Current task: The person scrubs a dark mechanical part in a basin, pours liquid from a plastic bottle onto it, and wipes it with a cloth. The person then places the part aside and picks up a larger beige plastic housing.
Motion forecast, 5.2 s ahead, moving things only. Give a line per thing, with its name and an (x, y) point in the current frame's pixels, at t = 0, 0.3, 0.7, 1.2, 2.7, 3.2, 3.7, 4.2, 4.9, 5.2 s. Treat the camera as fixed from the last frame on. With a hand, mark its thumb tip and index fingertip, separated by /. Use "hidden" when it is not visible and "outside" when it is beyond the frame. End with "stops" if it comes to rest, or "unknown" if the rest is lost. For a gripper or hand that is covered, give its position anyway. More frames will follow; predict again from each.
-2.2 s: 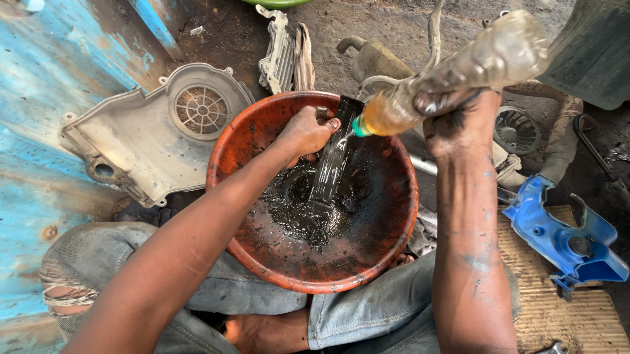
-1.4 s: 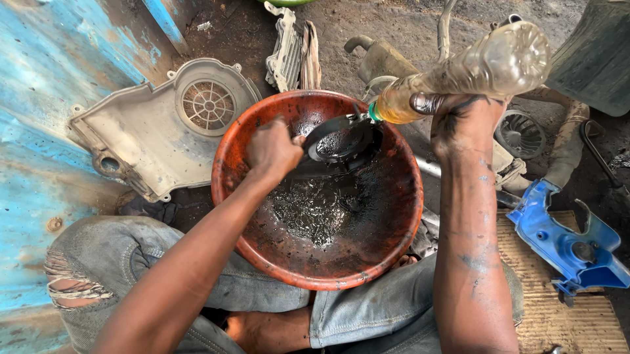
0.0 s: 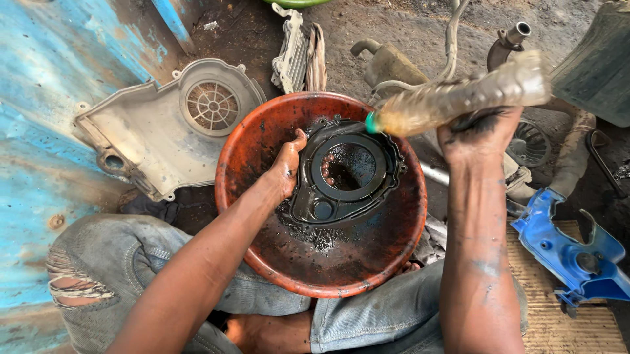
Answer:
black metal cover with round opening: (345, 175) (339, 173) (341, 173) (336, 148) (327, 148) (335, 186) (330, 181) (334, 183) (327, 171) (325, 166)
clear plastic bottle with green cap: (461, 98) (452, 102) (457, 96) (421, 115) (401, 119) (417, 109) (445, 99) (436, 101) (432, 106) (426, 107)
left hand: (299, 127)/(326, 149) (296, 121)/(325, 145) (301, 119)/(329, 138) (304, 105)/(321, 111) (289, 103)/(312, 107) (311, 132)/(325, 152) (308, 130)/(298, 144) (298, 134)/(292, 147) (323, 125)/(314, 145) (333, 128)/(319, 149)
right hand: (499, 72)/(482, 76) (505, 63)/(489, 72) (507, 64)/(495, 67) (456, 75)/(451, 78) (419, 85)/(415, 85) (445, 79)/(439, 80) (474, 77)/(468, 82) (467, 77)/(463, 83) (455, 87)/(452, 82) (463, 85)/(453, 81)

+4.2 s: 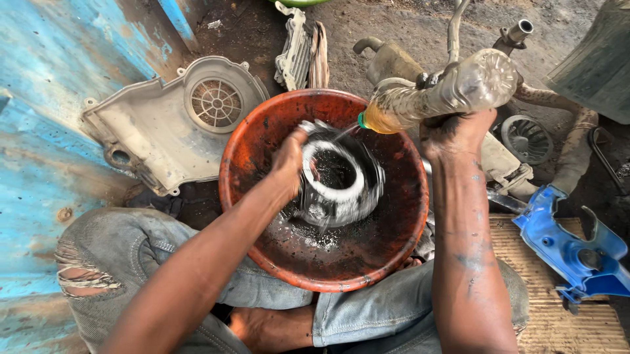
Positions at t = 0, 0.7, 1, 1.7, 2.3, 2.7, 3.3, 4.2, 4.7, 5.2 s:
black metal cover with round opening: (337, 177) (330, 164) (328, 159) (327, 134) (321, 130) (318, 130) (318, 156) (356, 176) (358, 182) (351, 182)
clear plastic bottle with green cap: (441, 95) (436, 101) (430, 102) (435, 103) (426, 106) (425, 112) (420, 119) (414, 98) (413, 101) (403, 99)
left hand: (302, 127)/(296, 141) (327, 118)/(318, 138) (338, 121)/(322, 143) (312, 111)/(309, 134) (295, 115)/(299, 131) (279, 111)/(290, 120) (262, 131)/(288, 141) (307, 148)/(331, 158) (314, 155)/(334, 163) (301, 157)/(321, 161)
right hand: (473, 71)/(468, 77) (460, 81)/(457, 77) (468, 80)/(459, 76) (453, 91)/(443, 90) (452, 89)/(438, 88) (449, 88)/(434, 89) (443, 97)/(434, 94) (433, 84)/(424, 81) (431, 87)/(422, 84) (439, 83)/(433, 81)

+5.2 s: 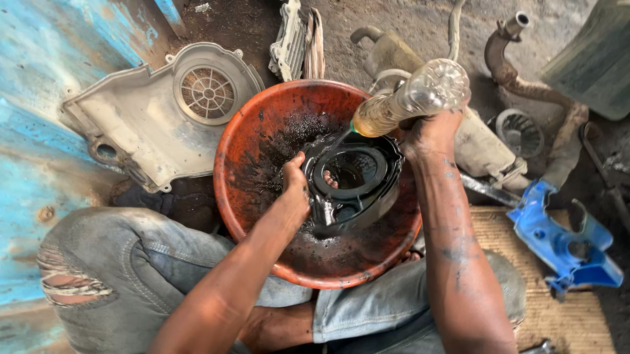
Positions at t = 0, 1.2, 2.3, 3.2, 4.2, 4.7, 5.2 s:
black metal cover with round opening: (352, 182) (337, 123) (318, 124) (346, 174) (334, 163) (368, 104) (379, 101)
clear plastic bottle with green cap: (411, 100) (421, 120) (435, 124) (416, 130) (467, 101) (466, 106) (443, 119)
left hand: (301, 156)/(322, 161) (308, 113)/(315, 121) (271, 105)/(288, 110) (292, 150)/(308, 154) (331, 118)/(320, 154) (379, 118)/(346, 122) (382, 118)/(360, 111)
right hand: (449, 86)/(442, 83) (444, 104)/(430, 105) (450, 108)/(447, 107) (448, 110)/(443, 106) (500, 82)/(484, 76) (515, 88)/(500, 88) (503, 97)/(481, 101)

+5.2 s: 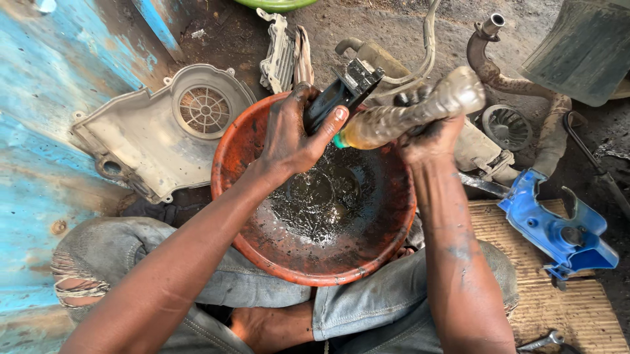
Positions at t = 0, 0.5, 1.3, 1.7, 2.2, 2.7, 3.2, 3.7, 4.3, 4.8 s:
black metal cover with round opening: (340, 98) (341, 92) (308, 138) (319, 155) (322, 156) (315, 151) (331, 156) (330, 139) (320, 135) (316, 134)
clear plastic bottle with green cap: (411, 112) (460, 100) (458, 115) (444, 118) (446, 118) (421, 126) (438, 102) (432, 112) (454, 102) (447, 116)
left hand: (341, 113)/(326, 109) (332, 112)/(321, 114) (322, 186)/(311, 153) (352, 187)/(333, 140) (356, 199)/(329, 147) (368, 191)/(328, 144) (323, 115)/(341, 127) (353, 143)/(335, 125) (341, 123)/(325, 126) (339, 124)/(326, 124)
right hand: (464, 86)/(443, 92) (502, 86)/(480, 90) (508, 84)/(486, 86) (501, 81)/(477, 84) (489, 73)/(459, 80) (470, 72)/(449, 88) (483, 63)/(454, 79) (477, 79)/(456, 77) (496, 77)/(471, 81) (482, 90)/(460, 85)

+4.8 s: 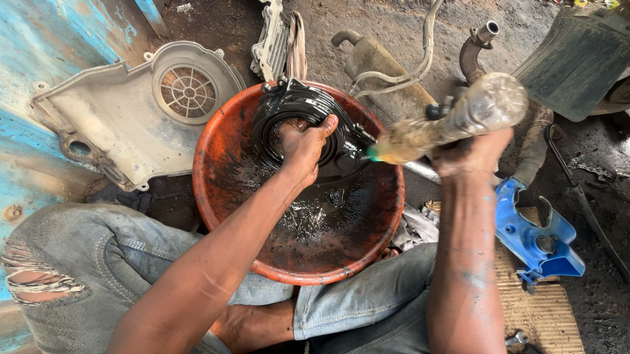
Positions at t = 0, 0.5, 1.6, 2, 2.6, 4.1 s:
black metal cover with round opening: (310, 131) (303, 137) (317, 138) (315, 135) (320, 124) (302, 180)
clear plastic bottle with green cap: (449, 122) (428, 115) (380, 139) (374, 143) (382, 139) (437, 122)
left hand: (335, 122)/(321, 121) (314, 108)/(303, 125) (284, 106)/(301, 118) (283, 108)/(301, 122) (276, 111)/(293, 124) (300, 231)/(307, 215)
right hand: (487, 98)/(466, 91) (464, 89)/(452, 88) (420, 90)/(409, 96) (400, 106)/(388, 104) (424, 99)/(411, 101) (485, 93)/(457, 91)

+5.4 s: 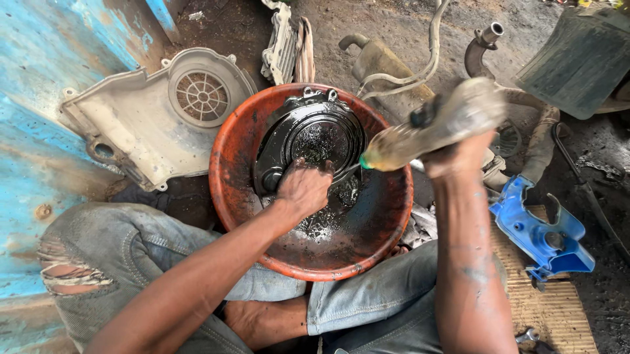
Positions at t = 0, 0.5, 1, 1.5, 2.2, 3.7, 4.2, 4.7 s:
black metal cover with round opening: (310, 146) (315, 140) (337, 151) (333, 126) (299, 182) (284, 211) stops
clear plastic bottle with green cap: (435, 128) (454, 126) (423, 119) (487, 138) (436, 173) (449, 204) stops
stained grey-white cloth: (420, 227) (420, 227) (420, 227) (420, 227) (420, 227) (353, 148) (314, 146) (324, 129)
left hand: (311, 187)/(314, 184) (326, 183)/(337, 156) (352, 202)/(348, 170) (345, 141)/(334, 137) (333, 218)/(319, 185) (318, 124)/(355, 133) (244, 122)/(324, 116) (319, 122)/(318, 119)
right hand: (493, 87)/(471, 91) (488, 80)/(467, 86) (473, 81)/(455, 92) (527, 125)/(509, 116) (447, 176)/(438, 173) (349, 146)/(345, 126) (292, 151)/(295, 127) (354, 121)/(322, 118)

